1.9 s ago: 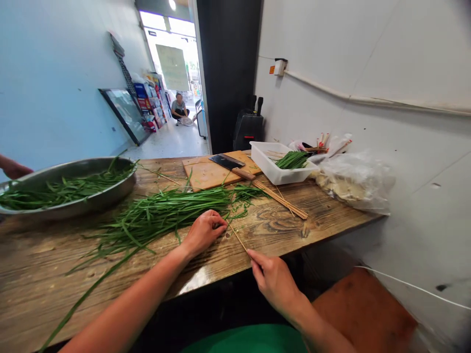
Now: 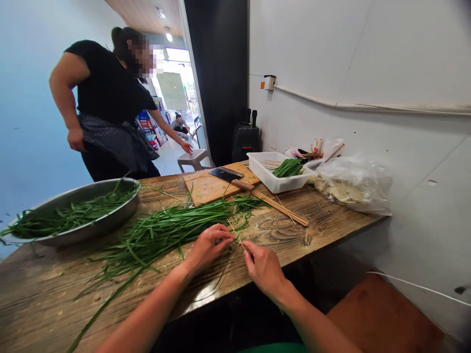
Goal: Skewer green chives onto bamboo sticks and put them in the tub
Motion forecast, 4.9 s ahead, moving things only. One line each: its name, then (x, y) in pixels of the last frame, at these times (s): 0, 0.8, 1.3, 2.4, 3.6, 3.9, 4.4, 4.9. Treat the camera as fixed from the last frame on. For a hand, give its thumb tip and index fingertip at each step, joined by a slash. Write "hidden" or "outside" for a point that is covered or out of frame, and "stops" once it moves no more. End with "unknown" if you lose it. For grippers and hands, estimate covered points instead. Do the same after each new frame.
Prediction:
small bunch of green chives: (221, 263) (223, 248) (224, 248) (223, 249) (222, 263) (223, 261) (225, 254) (224, 255)
left hand: (231, 237)/(234, 239) (221, 225)/(223, 225) (224, 226)/(225, 226) (222, 225)/(224, 228) (217, 222)/(218, 222) (225, 224)/(225, 224) (227, 215)/(228, 216) (224, 217)/(226, 224)

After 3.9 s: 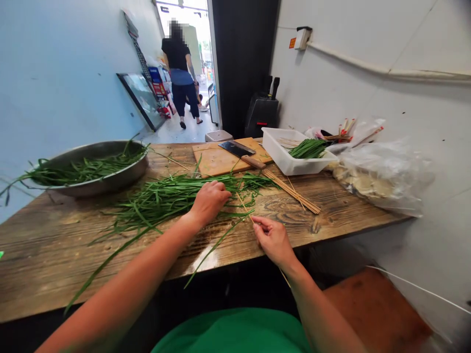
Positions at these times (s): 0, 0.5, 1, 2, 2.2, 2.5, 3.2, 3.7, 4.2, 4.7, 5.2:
small bunch of green chives: (223, 235) (225, 229) (224, 230) (226, 211) (228, 214) (228, 219) (228, 220) (226, 220) (229, 218) (229, 219) (228, 222)
left hand: (229, 199)/(229, 199) (232, 191)/(233, 191) (228, 192)/(229, 199) (233, 199)/(233, 197) (230, 207)/(229, 202) (231, 201)/(232, 200) (231, 198)/(233, 196) (230, 199)/(232, 197) (239, 206)/(241, 205) (230, 203)/(230, 203) (230, 194)/(231, 195)
right hand: (255, 226)/(249, 219) (255, 229)/(248, 218) (253, 228)/(244, 218) (253, 219)/(246, 209) (256, 224)/(249, 213) (257, 230)/(249, 220) (257, 232)/(248, 223) (256, 232)/(247, 224) (252, 222)/(244, 214) (259, 233)/(251, 222) (257, 234)/(247, 223)

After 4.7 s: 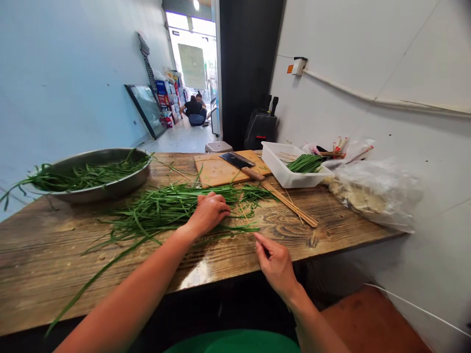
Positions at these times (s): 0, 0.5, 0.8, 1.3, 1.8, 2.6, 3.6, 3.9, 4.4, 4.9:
left hand: (230, 214)/(231, 214) (231, 205)/(232, 206) (232, 206)/(233, 207) (232, 208)/(233, 207) (241, 216)/(243, 217) (235, 217)/(235, 217) (229, 204)/(229, 197) (217, 203)/(218, 201) (229, 209)/(229, 211) (231, 202)/(233, 204)

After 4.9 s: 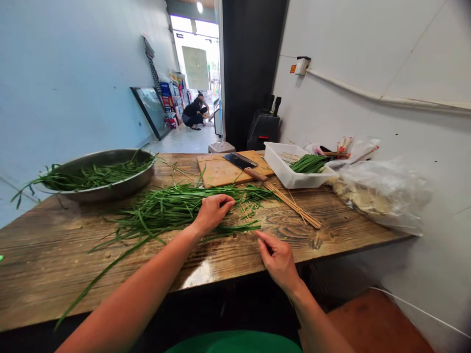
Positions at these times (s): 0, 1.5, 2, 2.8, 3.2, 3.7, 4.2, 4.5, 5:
left hand: (234, 202)/(235, 204) (246, 218)/(248, 221) (231, 212)/(229, 210) (235, 204)/(237, 201) (234, 204)/(237, 202) (234, 205)/(237, 202) (246, 221)/(251, 220) (227, 210)/(226, 210) (217, 211)/(217, 212)

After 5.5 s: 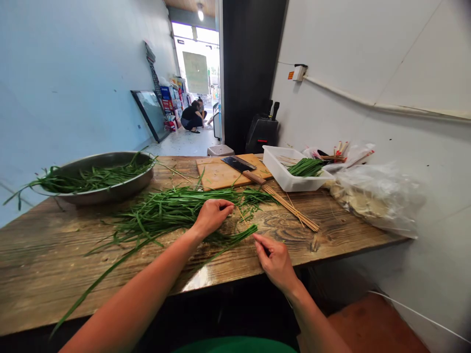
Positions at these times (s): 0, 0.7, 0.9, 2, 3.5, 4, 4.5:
left hand: (233, 207)/(235, 208) (237, 212)/(239, 211) (244, 222)/(248, 223) (221, 211)/(219, 216) (231, 208)/(234, 208) (234, 208)/(236, 209) (239, 218)/(241, 220)

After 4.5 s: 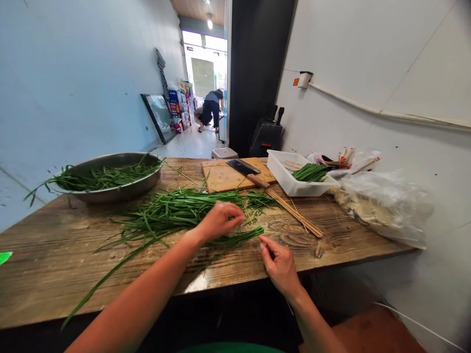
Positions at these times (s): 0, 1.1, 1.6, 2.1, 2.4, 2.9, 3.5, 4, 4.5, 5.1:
left hand: (243, 221)/(246, 223) (226, 218)/(226, 220) (234, 213)/(236, 212) (235, 210)/(237, 210) (235, 211)/(238, 210) (235, 211)/(238, 211) (234, 211)/(237, 211) (243, 226)/(245, 228) (232, 217)/(230, 221) (234, 209)/(238, 207)

